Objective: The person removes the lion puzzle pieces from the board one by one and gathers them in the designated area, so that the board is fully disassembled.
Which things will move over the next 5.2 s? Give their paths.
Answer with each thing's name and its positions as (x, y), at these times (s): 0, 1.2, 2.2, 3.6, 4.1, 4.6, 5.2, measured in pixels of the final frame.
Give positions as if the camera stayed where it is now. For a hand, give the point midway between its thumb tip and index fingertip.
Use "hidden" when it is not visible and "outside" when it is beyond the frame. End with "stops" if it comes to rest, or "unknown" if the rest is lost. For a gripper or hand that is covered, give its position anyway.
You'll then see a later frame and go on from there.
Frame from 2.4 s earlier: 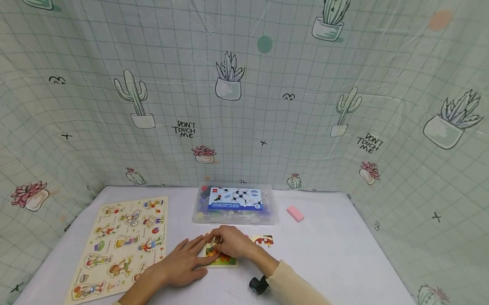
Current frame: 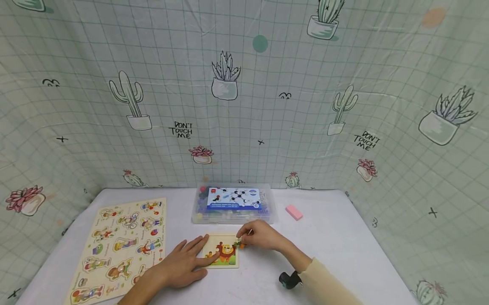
green and orange lion puzzle edge piece: (238, 245) (244, 251) stops
right hand: (242, 238) (248, 245) (247, 246) (239, 243) (226, 244) stops

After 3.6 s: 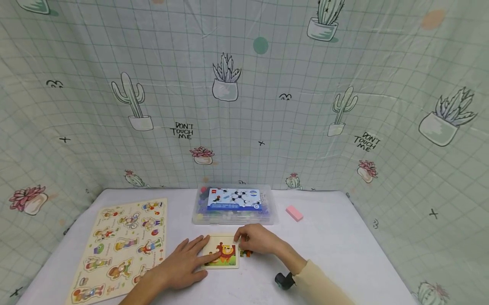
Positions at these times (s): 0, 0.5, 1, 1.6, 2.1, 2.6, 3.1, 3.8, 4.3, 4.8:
red-maned lion puzzle center piece: (223, 250) (223, 250) (223, 250) (223, 250) (222, 249) (222, 249) (221, 249) (232, 245) (254, 250) (257, 253)
left hand: (217, 261) (225, 263) stops
right hand: (240, 243) (226, 245) (227, 242) (228, 243) (228, 243) (226, 241) (224, 242) (237, 237) (257, 240) (259, 244)

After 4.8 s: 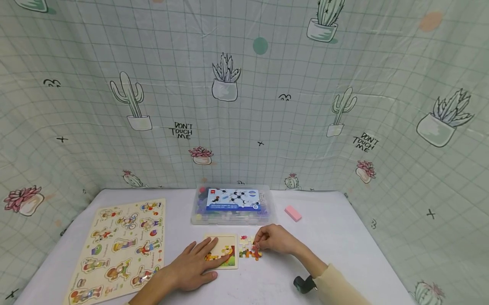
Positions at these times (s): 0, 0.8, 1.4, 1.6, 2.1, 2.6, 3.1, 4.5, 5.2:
lion face puzzle edge piece: (230, 251) (230, 251) (230, 251) (230, 251) (230, 251) (229, 250) (229, 251) (228, 250) (261, 246)
right hand: (258, 244) (258, 246) (257, 246) (257, 246) (252, 243) (233, 246) (229, 248) (230, 246) (262, 242)

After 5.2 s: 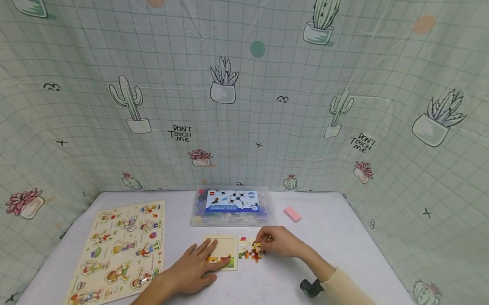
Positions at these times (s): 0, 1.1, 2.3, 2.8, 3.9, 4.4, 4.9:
lion face puzzle edge piece: (260, 247) (268, 252) hidden (269, 252) stops
right hand: (261, 243) (268, 249) (244, 246) (215, 255) (215, 255) (213, 254) (211, 255)

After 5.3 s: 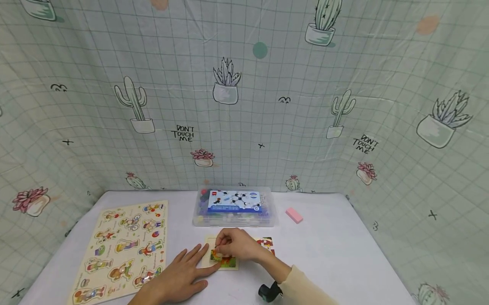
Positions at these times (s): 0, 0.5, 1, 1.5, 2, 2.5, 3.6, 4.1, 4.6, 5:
green and yellow puzzle corner piece: (217, 255) (240, 260) (245, 266) stops
right hand: (219, 247) (241, 250) (248, 258) (247, 259) (240, 253) (223, 254) (222, 254) (222, 256) (222, 255) (227, 251)

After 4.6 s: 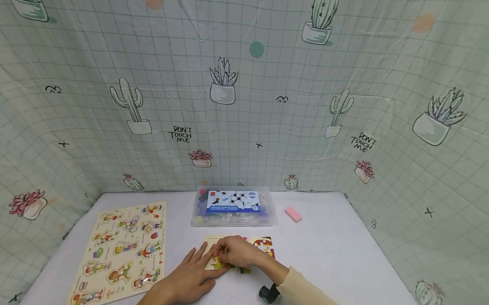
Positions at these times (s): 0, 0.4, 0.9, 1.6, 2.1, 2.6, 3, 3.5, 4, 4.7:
lion legs and grass puzzle piece: (219, 263) (226, 260) (254, 262) (257, 268) stops
green and red puzzle corner piece: (230, 263) (230, 263) (230, 263) (230, 263) (230, 263) (230, 263) (231, 263) (231, 263) (250, 260) hidden
right hand: (221, 256) (226, 252) (254, 256) (258, 261) (256, 262) (246, 257) (234, 256) (233, 256) (252, 251) unknown

